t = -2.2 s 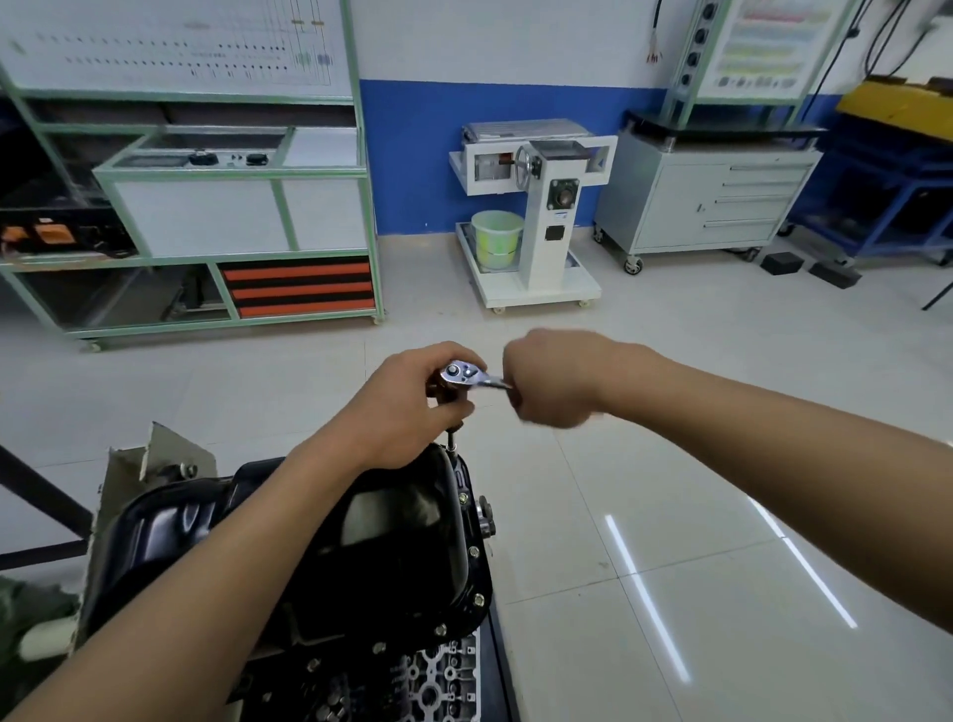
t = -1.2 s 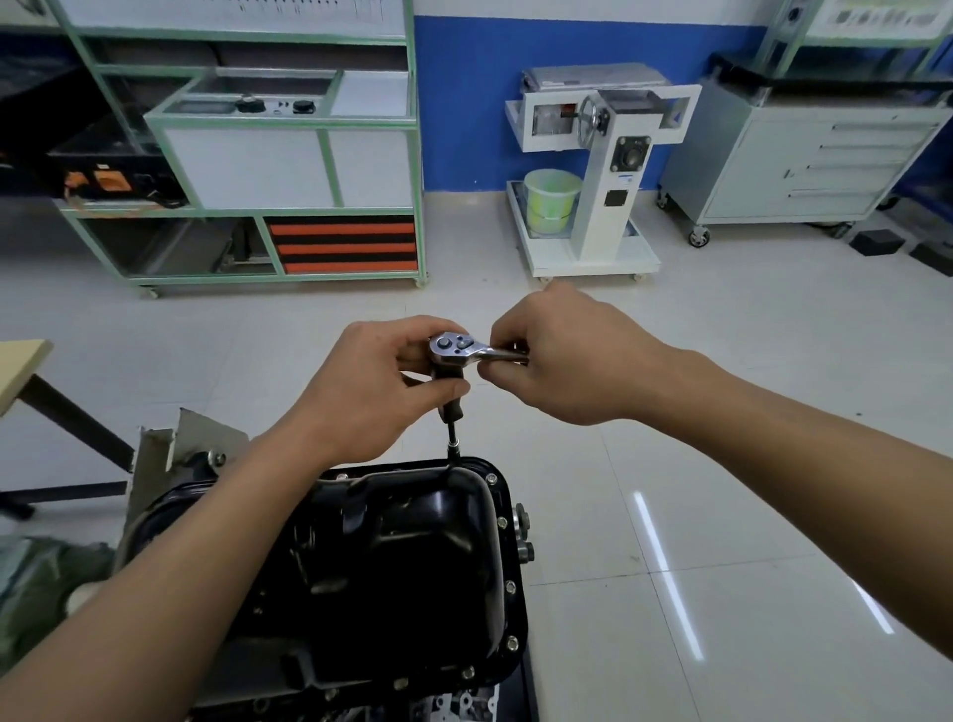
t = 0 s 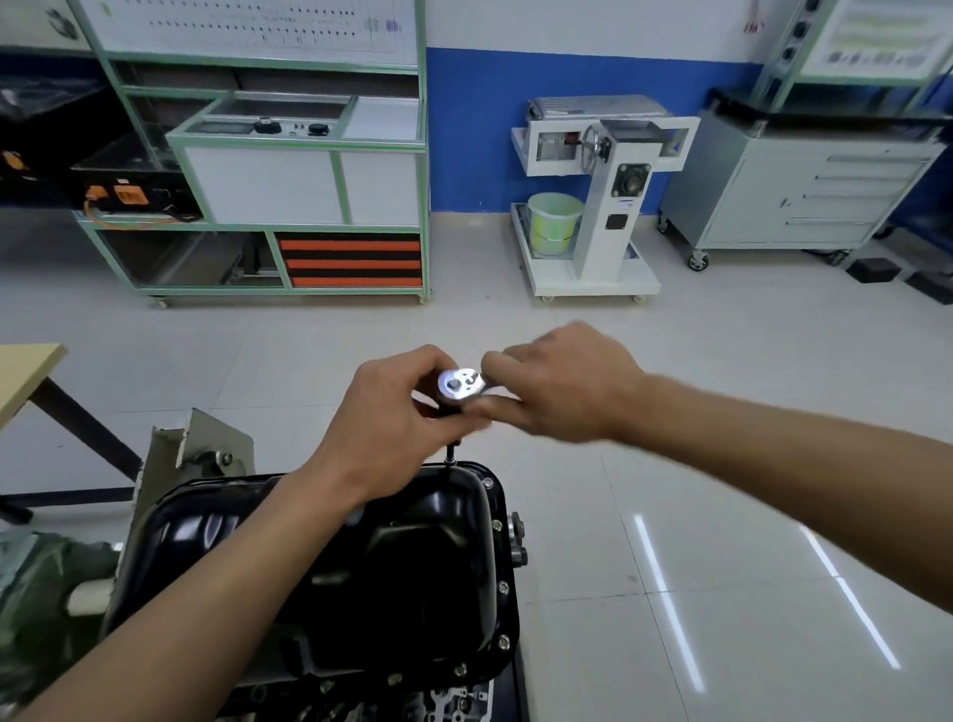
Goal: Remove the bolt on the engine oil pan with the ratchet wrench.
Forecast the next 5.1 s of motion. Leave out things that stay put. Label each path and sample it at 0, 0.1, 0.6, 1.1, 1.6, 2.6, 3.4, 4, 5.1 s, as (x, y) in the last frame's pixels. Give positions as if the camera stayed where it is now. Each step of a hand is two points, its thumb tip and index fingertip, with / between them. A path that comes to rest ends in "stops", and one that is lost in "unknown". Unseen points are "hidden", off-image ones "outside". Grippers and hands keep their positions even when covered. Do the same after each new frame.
ratchet wrench with red handle and socket extension: (466, 384) (484, 390) (479, 399) (466, 384) (450, 368) (414, 391) (352, 376) (326, 391) (311, 407)
left hand: (482, 418)/(463, 395) (500, 423)/(472, 404) (474, 410)/(474, 367) (469, 424)/(468, 394) (460, 419)/(448, 401) (418, 430)/(421, 412) (361, 417)/(365, 394) (342, 429)/(328, 412) (341, 419)/(306, 404)
right hand: (469, 403)/(510, 387) (483, 392)/(522, 370) (487, 419)/(489, 407) (472, 400)/(469, 384) (474, 365)/(411, 372) (384, 410)/(410, 406) (326, 394)/(339, 388) (301, 406)/(318, 402) (295, 421)/(317, 409)

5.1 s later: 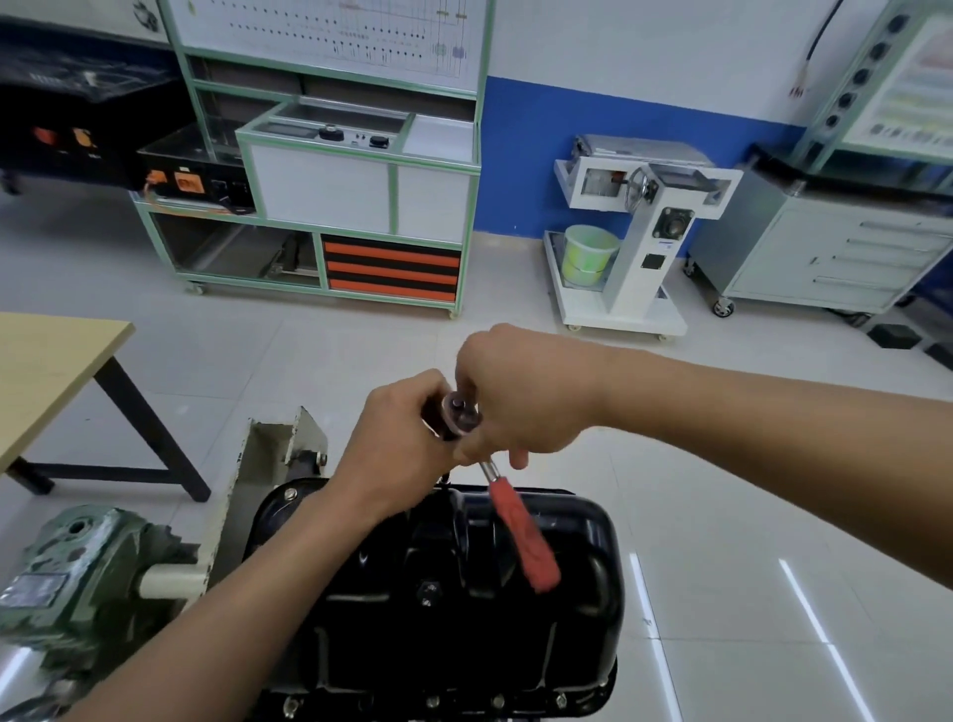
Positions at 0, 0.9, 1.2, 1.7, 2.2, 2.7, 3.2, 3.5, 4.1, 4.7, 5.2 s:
ratchet wrench with red handle and socket extension: (471, 426) (464, 410) (477, 400) (432, 370) (408, 379) (412, 396) (414, 445) (418, 446) (397, 433) (396, 403) (407, 417)
left hand: (494, 440)/(457, 421) (473, 429)/(459, 417) (465, 452)/(483, 425) (417, 412)/(424, 388) (402, 418)/(405, 390) (410, 433)/(411, 392) (419, 455)/(389, 447) (421, 456)/(388, 451) (414, 450)/(397, 442) (404, 442)/(402, 418) (415, 449)/(410, 437)
right hand: (465, 439)/(481, 429) (504, 489)/(527, 484) (548, 360)/(507, 365) (493, 399)/(489, 395) (468, 410)/(469, 417) (469, 432)/(476, 440) (459, 502)/(480, 500) (461, 509)/(481, 511) (409, 457)/(447, 468) (415, 374)/(419, 370) (463, 421)/(394, 408)

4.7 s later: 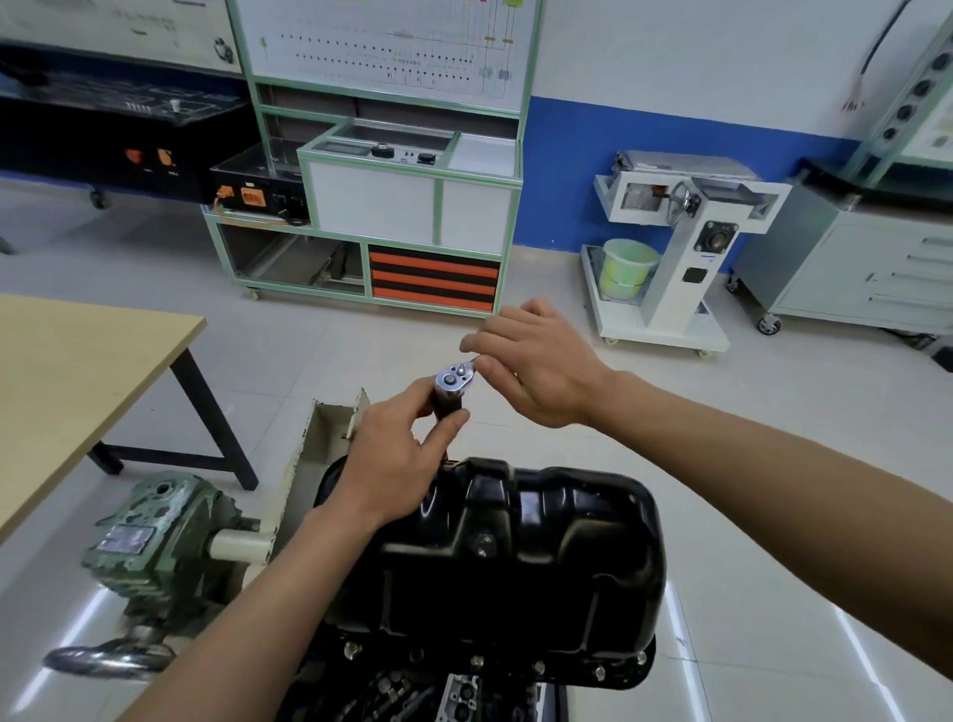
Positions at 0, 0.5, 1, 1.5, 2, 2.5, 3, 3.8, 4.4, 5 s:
ratchet wrench with red handle and socket extension: (456, 378) (466, 390) (478, 401) (469, 392) (427, 364) (409, 352) (389, 384) (388, 374) (386, 389) (394, 396)
left hand: (462, 413)/(460, 393) (470, 421)/(467, 409) (469, 417)/(474, 401) (471, 429)/(475, 401) (421, 405)/(432, 373) (409, 395)/(419, 367) (399, 417)/(389, 399) (409, 401)/(371, 404) (404, 427)/(398, 405) (408, 438)/(406, 417)
right hand: (476, 350)/(476, 350) (518, 393)/(456, 379) (469, 433)/(478, 398) (506, 365)/(456, 383) (414, 380)/(423, 371) (393, 360)/(403, 360) (378, 392)/(385, 394) (375, 384)/(379, 352) (431, 370)/(398, 387) (410, 408)/(410, 401)

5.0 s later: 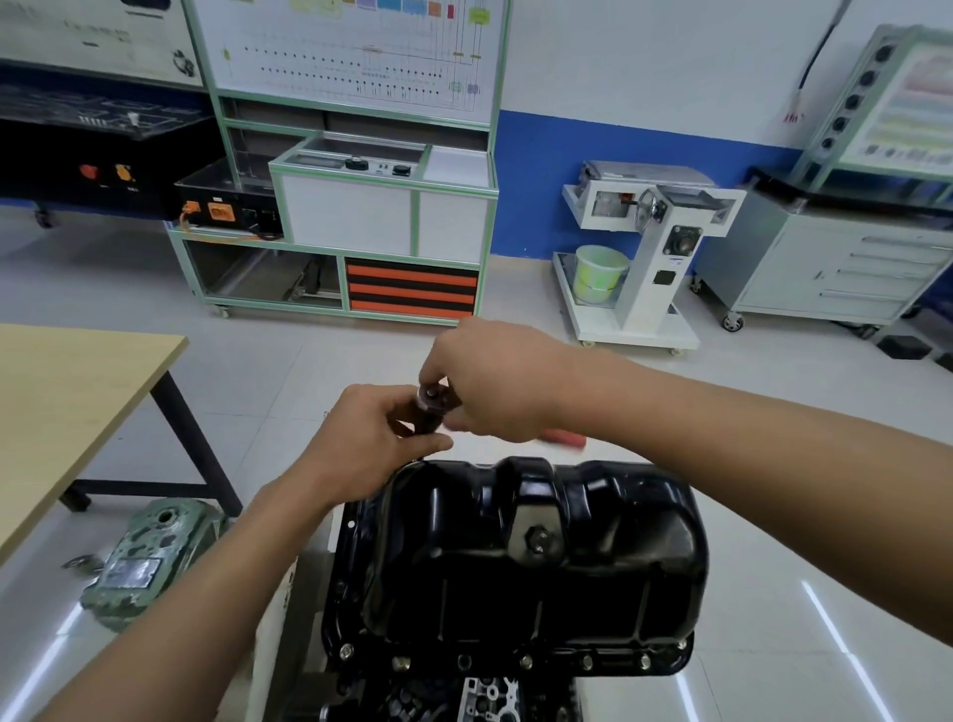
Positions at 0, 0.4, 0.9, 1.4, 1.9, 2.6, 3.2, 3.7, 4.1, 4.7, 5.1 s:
ratchet wrench with red handle and socket extension: (435, 400) (409, 381) (379, 394) (373, 396) (382, 402) (369, 395) (385, 378) (367, 371) (339, 400) (386, 427) (382, 403)
left hand: (447, 443)/(445, 422) (399, 431)/(412, 404) (372, 437)/(382, 418) (377, 431)/(359, 422) (377, 439)/(392, 423) (389, 433)/(393, 409) (387, 405)/(389, 389) (391, 390)/(374, 412) (309, 350)/(335, 417) (353, 368)/(383, 432) (355, 356)/(378, 406)
right hand: (455, 410)/(456, 404) (418, 383)/(414, 384) (360, 408)/(394, 406) (367, 407)/(383, 409) (356, 403)/(381, 384) (405, 366)/(368, 387) (391, 433)/(409, 421) (406, 364)/(394, 362) (366, 420)/(412, 431) (418, 445)/(454, 477) (405, 418)/(428, 437)

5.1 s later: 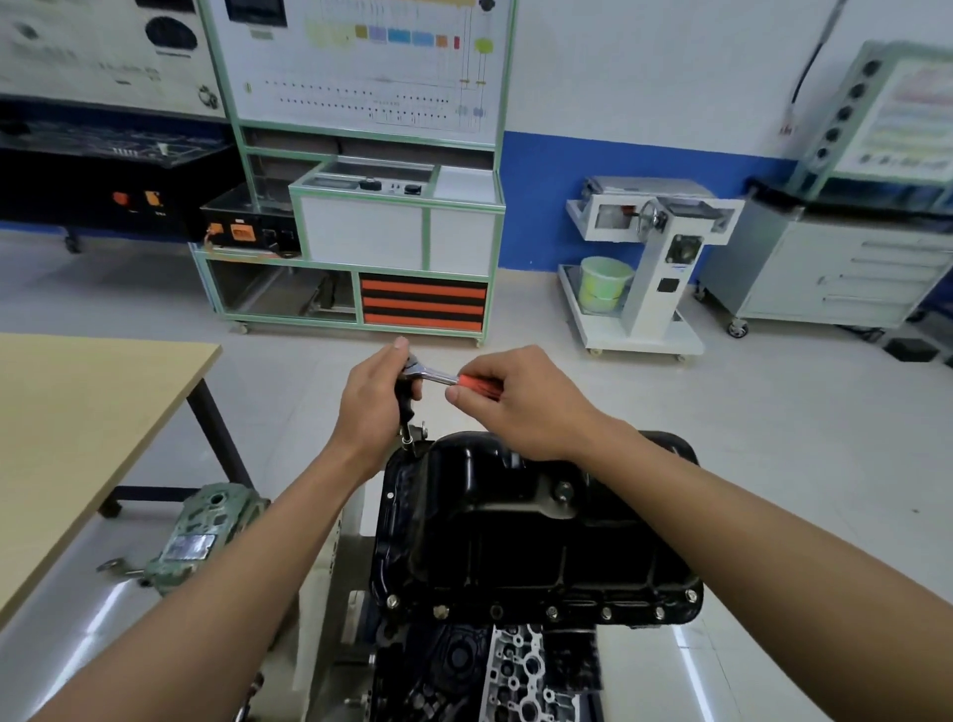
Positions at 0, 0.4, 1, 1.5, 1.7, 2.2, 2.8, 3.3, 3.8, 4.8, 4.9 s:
ratchet wrench with red handle and socket extension: (427, 374) (425, 385) (421, 363) (433, 376) (433, 363) (443, 381) (425, 377) (446, 384) (447, 362) (422, 378) (424, 383)
left hand: (406, 333)/(423, 377) (408, 341)/(424, 379) (415, 327)/(410, 396) (421, 324)/(431, 378) (438, 341)/(429, 398) (447, 329)/(439, 380) (444, 342)/(421, 408) (449, 325)/(444, 380) (448, 315)/(437, 379) (434, 307)/(442, 371) (437, 318)/(439, 375)
right hand: (447, 385)/(466, 403) (428, 417)/(463, 433) (455, 358)/(452, 354) (463, 422)/(492, 418) (492, 351)/(470, 359) (442, 423)/(494, 425) (459, 338)/(452, 345) (442, 431)/(503, 429) (465, 384)/(492, 384) (402, 413)/(448, 412) (418, 421)/(460, 419)

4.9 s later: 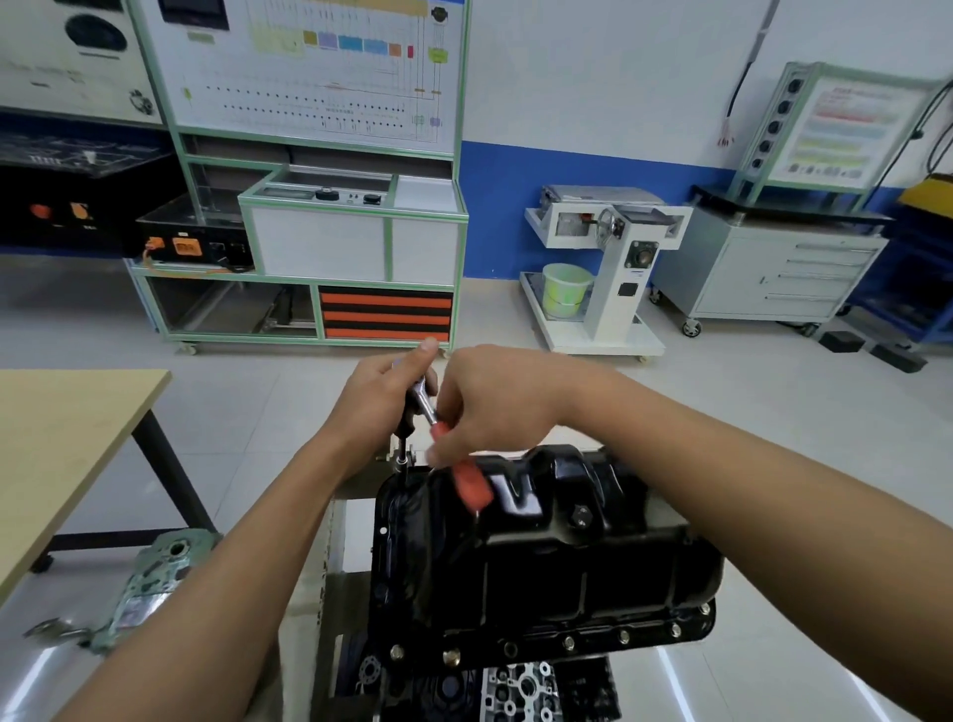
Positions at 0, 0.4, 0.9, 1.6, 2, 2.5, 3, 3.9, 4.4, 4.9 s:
ratchet wrench with red handle and socket extension: (426, 408) (423, 385) (443, 385) (442, 402) (447, 403) (446, 402) (430, 396) (430, 393) (438, 408) (443, 400)
left hand: (437, 336)/(438, 397) (461, 360)/(426, 423) (427, 331)/(435, 388) (441, 326)/(437, 389) (472, 371)/(453, 432) (447, 332)/(445, 391) (459, 369)/(439, 420) (442, 368)/(437, 420) (433, 336)/(432, 393) (454, 365)/(451, 435)
right hand: (424, 451)/(473, 447) (487, 356)/(446, 362) (474, 433)/(504, 426) (429, 453)/(488, 450) (499, 351)/(464, 360) (435, 444)/(497, 447) (482, 342)/(450, 353) (480, 359)/(461, 368) (434, 455)/(503, 457) (485, 354)/(452, 360)

